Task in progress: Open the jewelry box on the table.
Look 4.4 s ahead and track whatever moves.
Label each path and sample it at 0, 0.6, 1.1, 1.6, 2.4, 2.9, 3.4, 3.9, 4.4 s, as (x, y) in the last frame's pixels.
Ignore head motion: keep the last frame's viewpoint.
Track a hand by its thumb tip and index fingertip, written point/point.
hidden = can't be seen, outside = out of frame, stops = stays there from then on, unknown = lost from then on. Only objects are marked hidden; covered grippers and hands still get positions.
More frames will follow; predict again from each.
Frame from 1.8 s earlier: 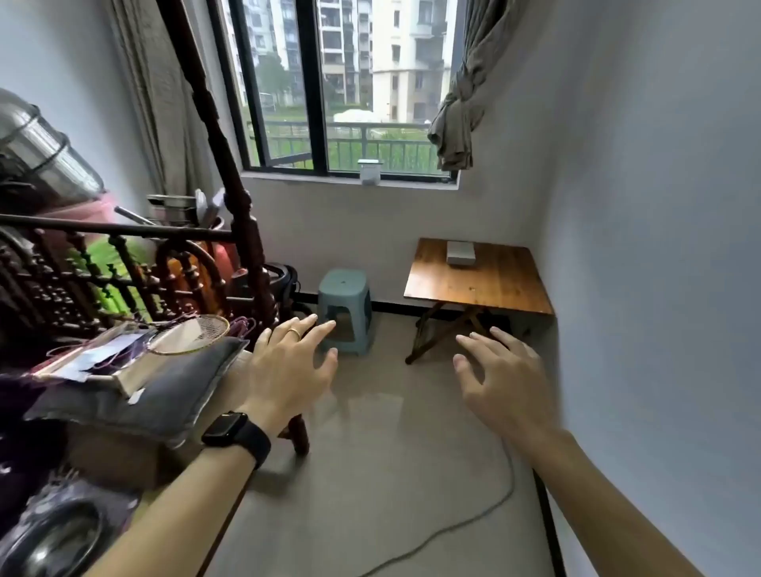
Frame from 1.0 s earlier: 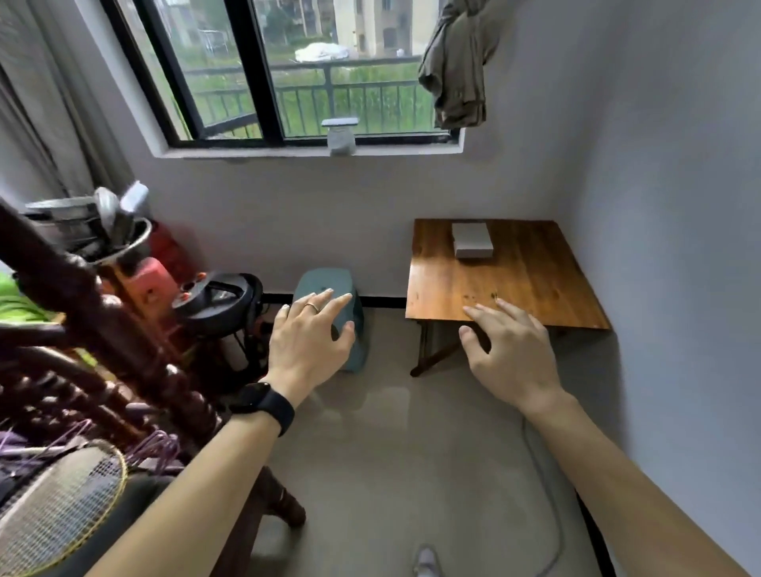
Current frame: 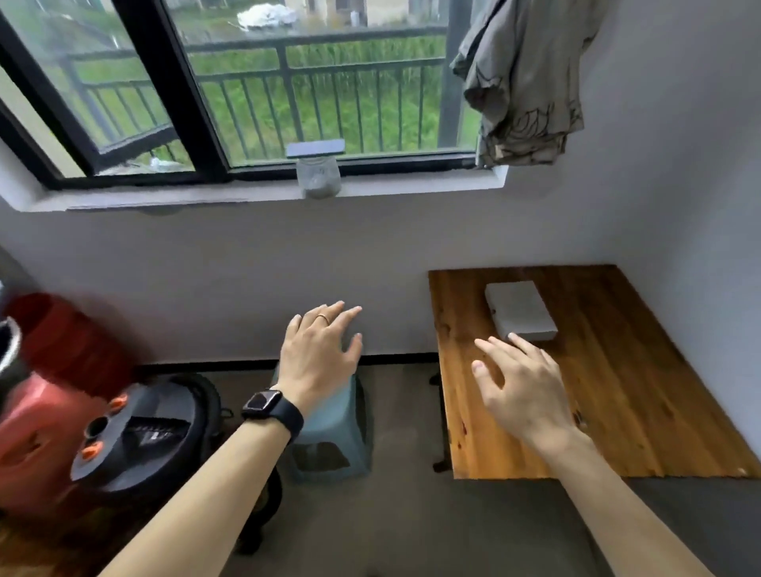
grey jewelry box: (520, 310) (520, 310) (520, 310) (520, 310) (518, 311) (474, 332) (467, 340) stops
left hand: (357, 336)/(355, 309) (481, 303)/(489, 291) (497, 314)/(507, 312) (499, 291)/(510, 284) (495, 303)/(507, 298) (448, 321)/(464, 319) (439, 332)/(453, 329) stops
right hand: (477, 362)/(477, 342) (522, 330)/(525, 327) (526, 337)/(531, 337) (508, 317)/(526, 319) (487, 326)/(516, 326) (445, 341)/(474, 347) (436, 347)/(461, 358) stops

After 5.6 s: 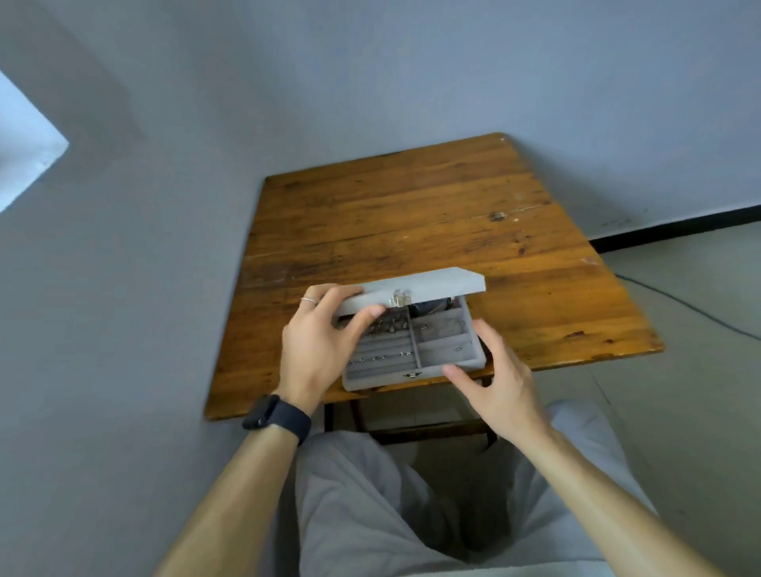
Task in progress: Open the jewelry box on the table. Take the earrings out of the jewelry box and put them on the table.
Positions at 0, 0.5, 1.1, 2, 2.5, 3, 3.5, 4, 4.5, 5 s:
grey jewelry box: (411, 330) (401, 298) (389, 277) (379, 260) stops
blue feather earring: hidden (353, 224) (353, 224) (353, 224) (353, 224) (353, 224) (353, 224) (348, 223) (344, 223) (333, 198)
left hand: (376, 305)/(361, 288) (330, 221)/(321, 220) (326, 220)/(313, 214) (320, 211)/(312, 217) (321, 235)/(312, 231) (340, 301)/(330, 283) (335, 218)/(325, 214) (323, 209)/(325, 213) (320, 206)/(323, 207) (306, 192)/(308, 189)
right hand: (448, 367)/(477, 317) (449, 363)/(470, 310) (433, 344)/(457, 289) (422, 325)/(451, 278) (425, 321)/(452, 280) (430, 319)/(451, 275) (362, 228)/(357, 210) (343, 207)/(343, 206) (333, 195)/(334, 203) (335, 160)/(332, 165)

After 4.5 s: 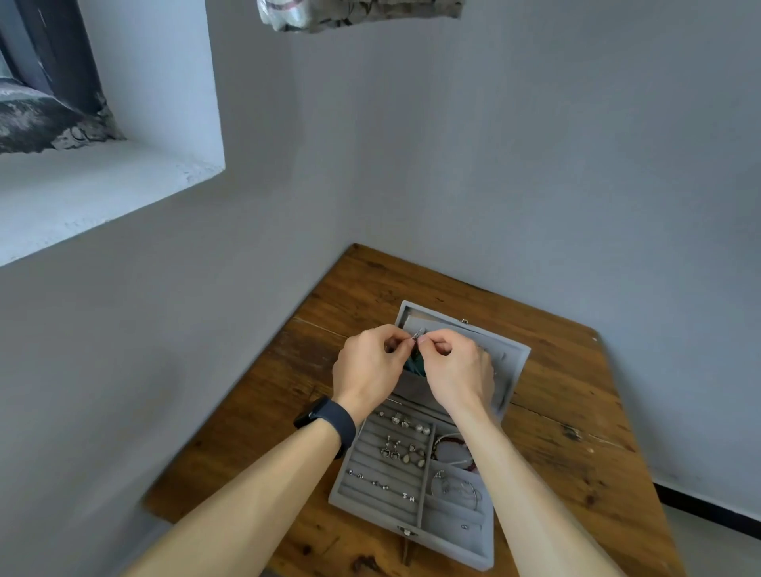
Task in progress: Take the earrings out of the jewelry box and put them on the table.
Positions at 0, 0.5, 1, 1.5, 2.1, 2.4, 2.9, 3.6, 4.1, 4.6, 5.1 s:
blue feather earring: (410, 359) (411, 351) (406, 397) (387, 499) (231, 576) outside (195, 571) outside outside (220, 527) (233, 504)
blue feather earring: (420, 362) (430, 342) (442, 406) (451, 517) outside outside (261, 555) outside outside (271, 515) (285, 502)
left hand: (408, 336)/(409, 336) (405, 318)/(408, 315) (399, 352)/(420, 345) (381, 416)/(394, 427) (271, 483)/(278, 488) (218, 531)/(220, 534) (262, 486)/(265, 488) (220, 542)/(224, 553) (250, 497)/(255, 498) (277, 443)/(279, 444) (286, 435)/(285, 432)
right hand: (427, 332)/(422, 338) (457, 310)/(450, 312) (477, 359)/(470, 352) (441, 448)/(440, 440) (303, 509)/(310, 499) (234, 562)/(242, 551) (268, 482)/(270, 484) (262, 546)/(267, 548) (265, 504)/(271, 501) (291, 441)/(296, 446) (299, 430)/(311, 430)

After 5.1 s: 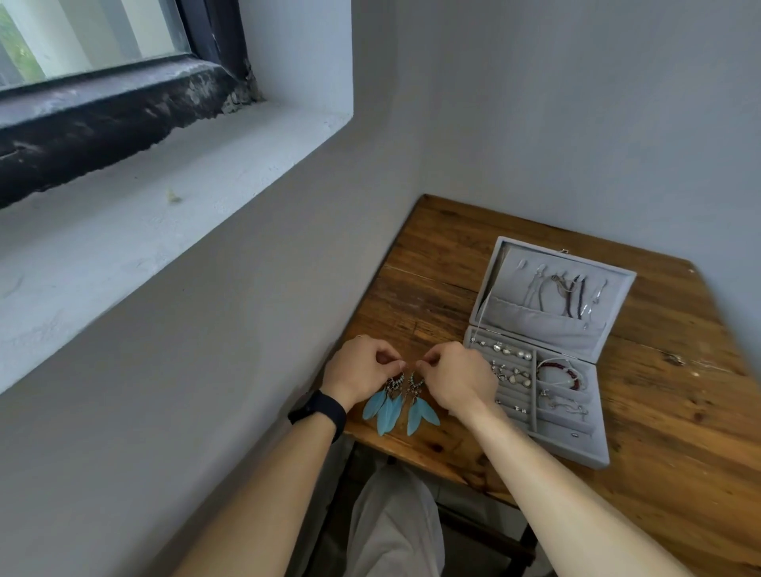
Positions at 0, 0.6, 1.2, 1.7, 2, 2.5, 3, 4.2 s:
blue feather earring: (385, 404) (401, 406) (374, 410) (379, 405) (381, 407) (385, 400) stops
blue feather earring: (420, 408) (419, 411) (390, 410) (395, 402) (401, 403) (446, 418) (446, 418) hidden
left hand: (405, 360)/(401, 359) (396, 389)/(402, 370) (362, 396)/(378, 370) (368, 391)/(383, 363) (370, 390)/(385, 363) (419, 391)/(428, 361) (491, 389)/(494, 361) (487, 335)/(485, 334)
right hand: (416, 356)/(424, 357) (406, 412)/(414, 371) (382, 418)/(394, 376) (382, 420)/(395, 377) (392, 426)/(399, 377) (458, 441)/(459, 399) (548, 426)/(545, 404) (492, 340)/(492, 336)

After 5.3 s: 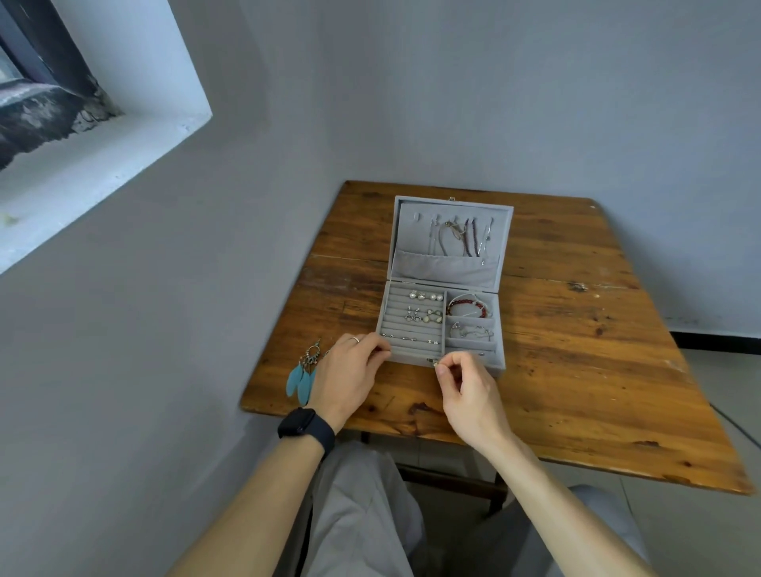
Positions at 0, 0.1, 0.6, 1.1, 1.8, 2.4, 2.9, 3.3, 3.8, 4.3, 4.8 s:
small stud earring: (390, 353) (389, 357) (388, 381) stops
small stud earring: (435, 364) (426, 376) (394, 381) stops
flower stud earring: (413, 295) (413, 295) (413, 295) (413, 295) (413, 295) (413, 295) (413, 295) (413, 295) (412, 292) (411, 290) (414, 357)
flower stud earring: (422, 296) (422, 296) (422, 296) (422, 296) (422, 296) (422, 296) (422, 296) (422, 296) (425, 293) (428, 289) (437, 379)
left hand: (386, 349)/(386, 346) (385, 353)/(385, 348) (385, 372)/(384, 366) (382, 374)/(381, 368) (384, 371)/(382, 366) (384, 374)/(383, 365) (376, 355)/(382, 345) (401, 301)/(405, 284) (413, 285)/(411, 281) (410, 288)/(410, 285) (413, 357)/(416, 348)
right hand: (439, 370)/(439, 368) (431, 380)/(431, 377) (400, 383)/(400, 379) (398, 387)/(400, 374) (398, 382)/(400, 379) (397, 385)/(401, 373) (411, 392)/(409, 373) (432, 306)/(430, 298) (422, 293)/(427, 289) (430, 289)/(433, 288) (441, 384)/(435, 373)

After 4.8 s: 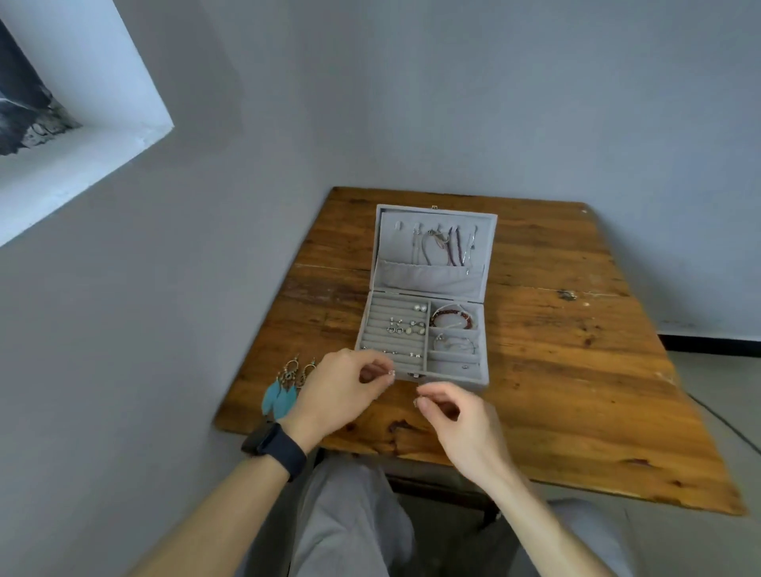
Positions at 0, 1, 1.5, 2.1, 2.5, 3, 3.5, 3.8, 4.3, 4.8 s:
flower stud earring: (392, 375) (398, 404) (402, 404) (400, 404) (398, 406) (398, 406) (398, 406) (398, 406) (398, 406) hidden
pearl stud earring: (417, 307) (417, 307) (417, 307) (417, 307) (417, 307) (417, 307) (419, 319) (420, 327) (421, 341) (435, 414)
pearl stud earring: (423, 308) (423, 308) (423, 308) (423, 308) (423, 308) (423, 308) (437, 326) (447, 338) (465, 363) (449, 420)
left hand: (392, 375)/(396, 365) (400, 399)/(400, 383) (401, 398)/(403, 385) (399, 397)/(402, 384) (361, 366)/(371, 357) (396, 338)/(401, 321) (412, 297)/(416, 291) (413, 297)/(417, 292) (419, 343)/(418, 334) (432, 418)/(432, 407)
right hand: (421, 403)/(415, 391) (410, 416)/(416, 397) (412, 412)/(415, 400) (410, 419)/(417, 398) (421, 414)/(418, 396) (442, 340)/(435, 328) (430, 305)/(427, 292) (426, 305)/(425, 297) (464, 370)/(465, 362) (450, 424)/(449, 414)

